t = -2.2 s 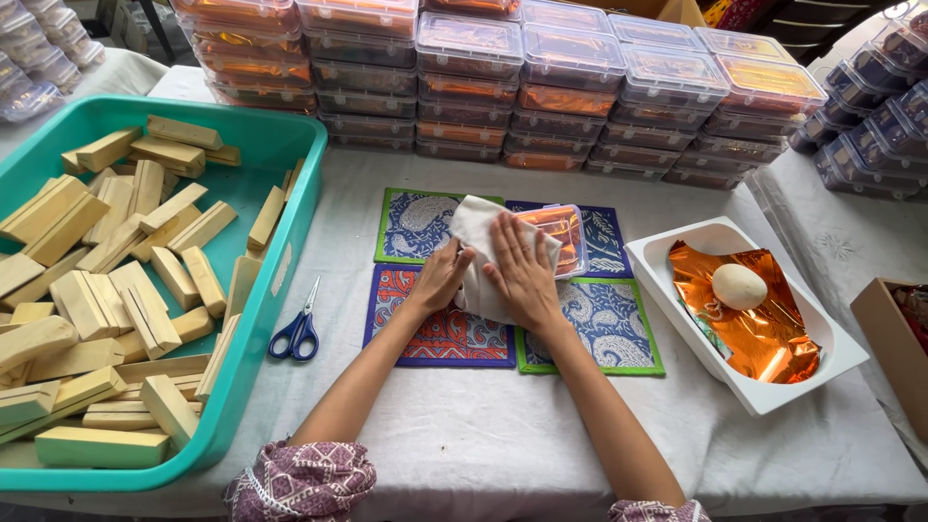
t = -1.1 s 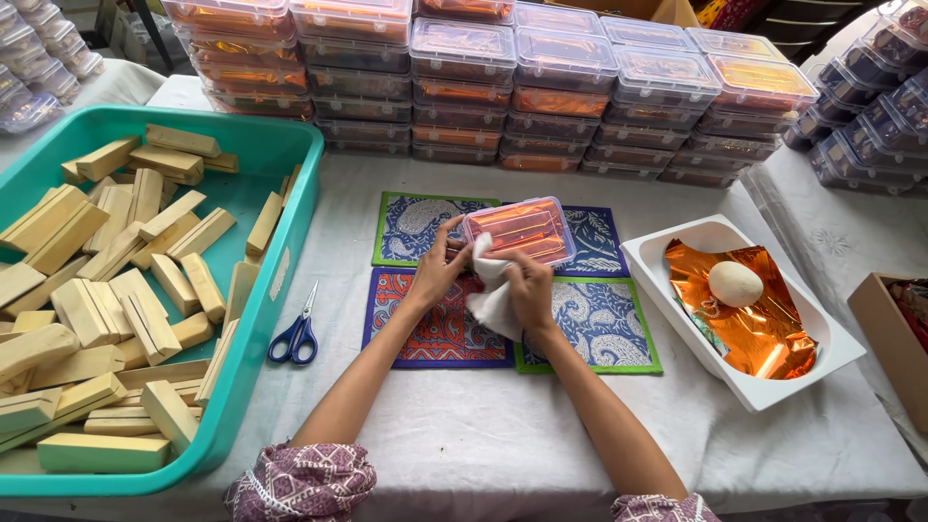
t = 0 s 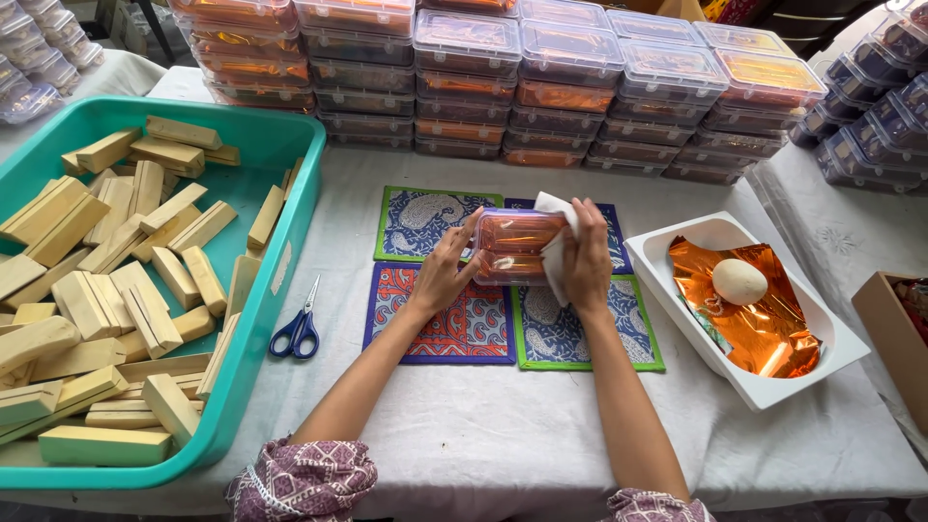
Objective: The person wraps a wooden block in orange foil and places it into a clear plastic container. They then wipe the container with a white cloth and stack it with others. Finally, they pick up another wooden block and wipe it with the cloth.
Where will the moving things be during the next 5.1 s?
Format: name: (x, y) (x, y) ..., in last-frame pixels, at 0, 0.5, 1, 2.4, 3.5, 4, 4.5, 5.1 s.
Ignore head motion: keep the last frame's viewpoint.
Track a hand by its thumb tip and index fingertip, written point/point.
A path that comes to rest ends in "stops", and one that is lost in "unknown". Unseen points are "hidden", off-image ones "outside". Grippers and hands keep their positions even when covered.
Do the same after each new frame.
clear plastic container with orange foil contents: (522, 246) (534, 248) (534, 249) (504, 230) (486, 22) (468, 12) stops
white cloth: (558, 244) (699, 207) (676, 247) (665, 265) stops
left hand: (484, 251)/(476, 208) (485, 252)/(480, 211) (486, 254)/(478, 211) (447, 226)/(432, 221) (483, 252)/(481, 235) stops
right hand: (570, 228)/(576, 203) (687, 243)/(702, 207) (638, 247)/(653, 257) (499, 275)/(496, 249) (483, 34)/(475, 15) (466, 21)/(459, 9) (461, 24)/(455, 8) (491, 173)/(490, 143)

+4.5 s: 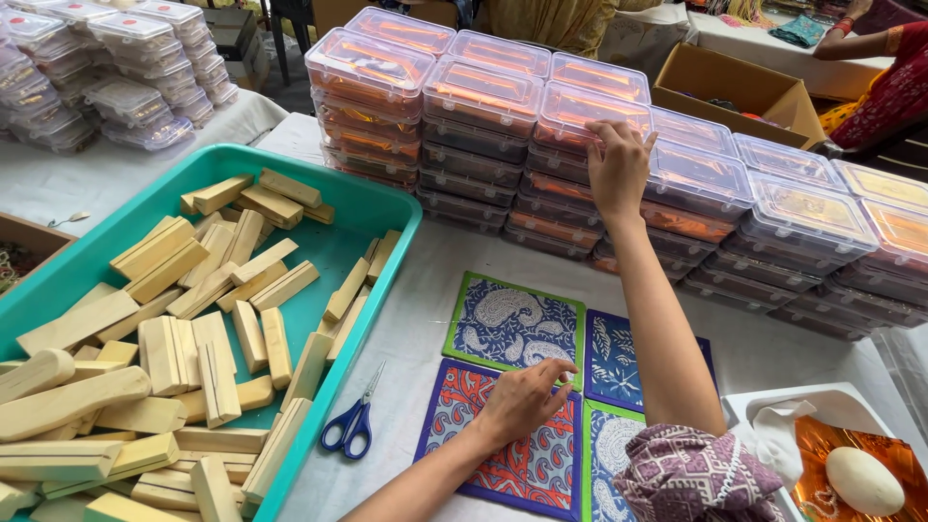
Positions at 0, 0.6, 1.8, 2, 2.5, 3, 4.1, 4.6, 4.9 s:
grooved wooden block: (215, 368) (215, 368) (215, 368) (215, 368) (243, 376) (246, 371) (613, 408) (630, 404) (634, 409)
grooved wooden block: hidden hidden hidden hidden hidden hidden (576, 352) (575, 376) (584, 402)
left hand: (570, 388)/(568, 370) (569, 384)/(568, 371) (252, 321)/(215, 298) (254, 312)/(218, 294) (281, 342)/(256, 283) (289, 340)/(267, 277) (629, 373)/(579, 335) (571, 378)/(556, 345) (582, 387)/(570, 380)
right hand: (590, 140)/(588, 125) (594, 304)/(601, 274) (563, 402)/(584, 363) (564, 404)/(584, 365) (563, 405)/(582, 366) (563, 406)/(582, 368) (648, 393)/(618, 366) (604, 394)/(621, 363) (612, 395)/(629, 370)

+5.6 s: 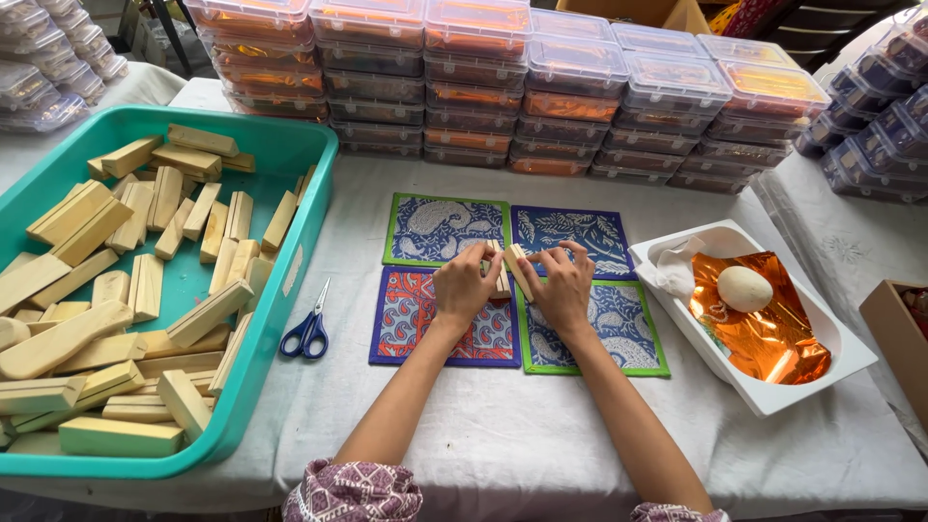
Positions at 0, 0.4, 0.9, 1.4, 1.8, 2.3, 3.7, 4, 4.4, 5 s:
white cloth: (671, 271) (671, 271) (645, 232) (537, 255) (546, 267) (542, 267) (533, 280) (538, 266) (566, 264) (520, 281)
left hand: (500, 254)/(488, 257) (491, 248)/(485, 251) (496, 251)/(490, 252) (524, 259)/(496, 229) (522, 258)/(506, 260) (535, 293)/(519, 257) (529, 273)/(511, 229) (542, 276)/(535, 249) (544, 302)/(541, 277) (479, 237)/(470, 227)
right hand: (518, 265)/(532, 262) (646, 244)/(684, 225) (655, 232)/(656, 223) (579, 245)/(578, 229) (585, 233)/(552, 235) (559, 254)/(573, 232) (550, 250)/(542, 251) (551, 252)/(550, 242) (590, 239)/(581, 224) (513, 276)/(524, 246)

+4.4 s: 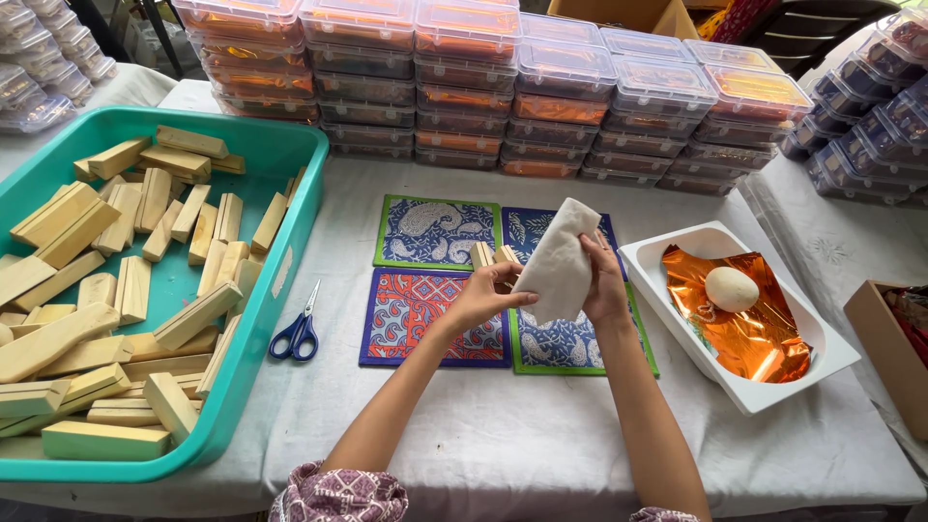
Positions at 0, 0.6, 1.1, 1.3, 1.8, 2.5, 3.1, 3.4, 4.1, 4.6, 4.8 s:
white cloth: (558, 264) (513, 280) (515, 280) (535, 292) (538, 287) (561, 258) (545, 246) (514, 273) (571, 258) (558, 251) (547, 252)
grooved wooden block: (509, 261) (504, 261) (502, 261) (521, 251) (504, 267) (560, 280) (549, 269) (517, 241) (549, 267) (555, 282) (547, 278)
left hand: (537, 301)/(534, 277) (473, 237)/(463, 227) (478, 241)/(472, 232) (482, 244)/(476, 229) (512, 263)/(492, 248) (562, 319)/(547, 251) (553, 312)/(520, 238) (524, 286)/(482, 229) (540, 291)/(540, 261) (549, 310)/(547, 274) (541, 306)/(523, 234)
right hand: (582, 240)/(574, 224) (506, 276)/(517, 246) (514, 278)/(514, 244) (529, 267)/(533, 240) (522, 263)/(515, 251) (593, 244)/(561, 252) (573, 243)/(545, 246) (540, 252)/(521, 244) (593, 235)/(575, 248) (585, 241)/(562, 241) (570, 249)/(548, 246)

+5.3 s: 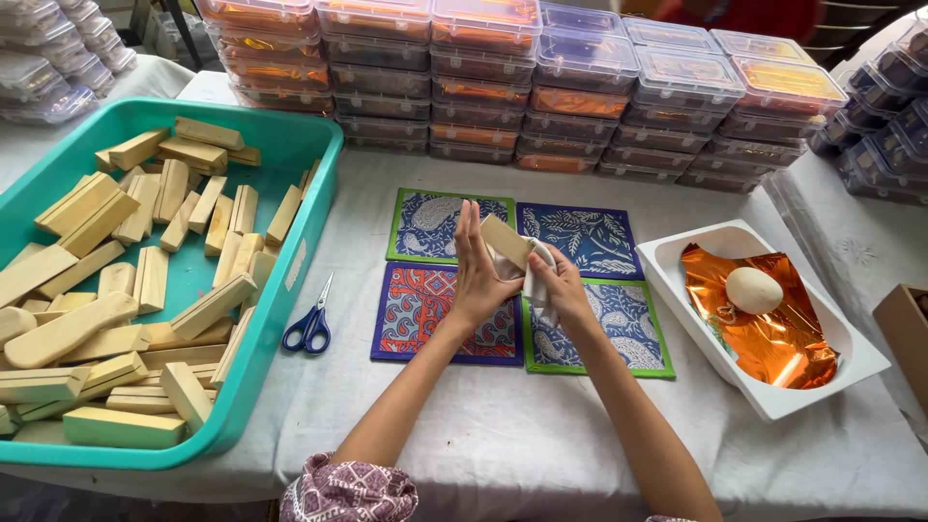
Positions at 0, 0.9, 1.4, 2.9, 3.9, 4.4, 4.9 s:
white cloth: (534, 278) (530, 271) (580, 262) (537, 265) (581, 254) (565, 244) (546, 280)
grooved wooden block: (508, 242) (535, 241) (570, 277) (534, 301) (564, 276) (571, 276) (505, 257)
left hand: (535, 274)/(472, 203) (535, 278)/(515, 222) (550, 283)/(547, 242) (555, 315)/(552, 250) (560, 289)/(557, 264) (568, 308)/(563, 268) (543, 287)/(501, 208)
right hand: (535, 255)/(527, 243) (553, 250)/(544, 236) (600, 239)/(583, 237) (550, 250)/(536, 237) (612, 233)/(588, 240) (604, 241)/(568, 242) (549, 246)/(529, 240)

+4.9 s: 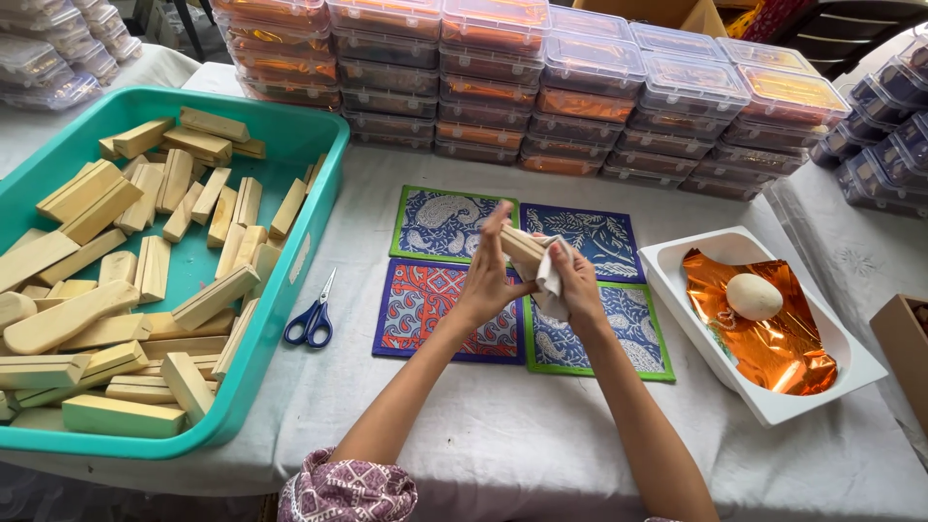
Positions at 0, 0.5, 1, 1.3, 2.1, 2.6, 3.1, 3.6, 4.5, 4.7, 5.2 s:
white cloth: (550, 280) (583, 255) (572, 252) (575, 251) (616, 265) (567, 278) (571, 285) (715, 221) (681, 263) (685, 271) (685, 271)
grooved wooden block: (522, 249) (572, 309) (551, 278) (551, 278) (551, 278) (551, 278) (551, 278) (551, 278) (551, 278) (551, 278) (561, 248)
grooved wooden block: (520, 260) (520, 260) (544, 277) (532, 257) (605, 293) (552, 245) (546, 257) (518, 248) (518, 260) (520, 256) (515, 249)
left hand: (547, 287)/(508, 207) (571, 315)/(576, 301) (567, 303)/(555, 253) (528, 249)/(520, 221) (590, 321)/(591, 311) (557, 289)/(551, 232) (551, 269)/(531, 225) (516, 244)/(515, 215) (522, 258)/(527, 235) (523, 257)/(534, 234) (526, 260)/(520, 226)
right hand: (554, 246)/(534, 240) (611, 241)/(584, 246) (599, 241)/(576, 240) (611, 234)/(579, 230) (643, 236)/(622, 247) (580, 238)/(545, 237) (576, 245)/(557, 247) (675, 238)/(703, 217) (664, 262)/(701, 247) (682, 245)/(684, 232) (556, 261)/(568, 232)

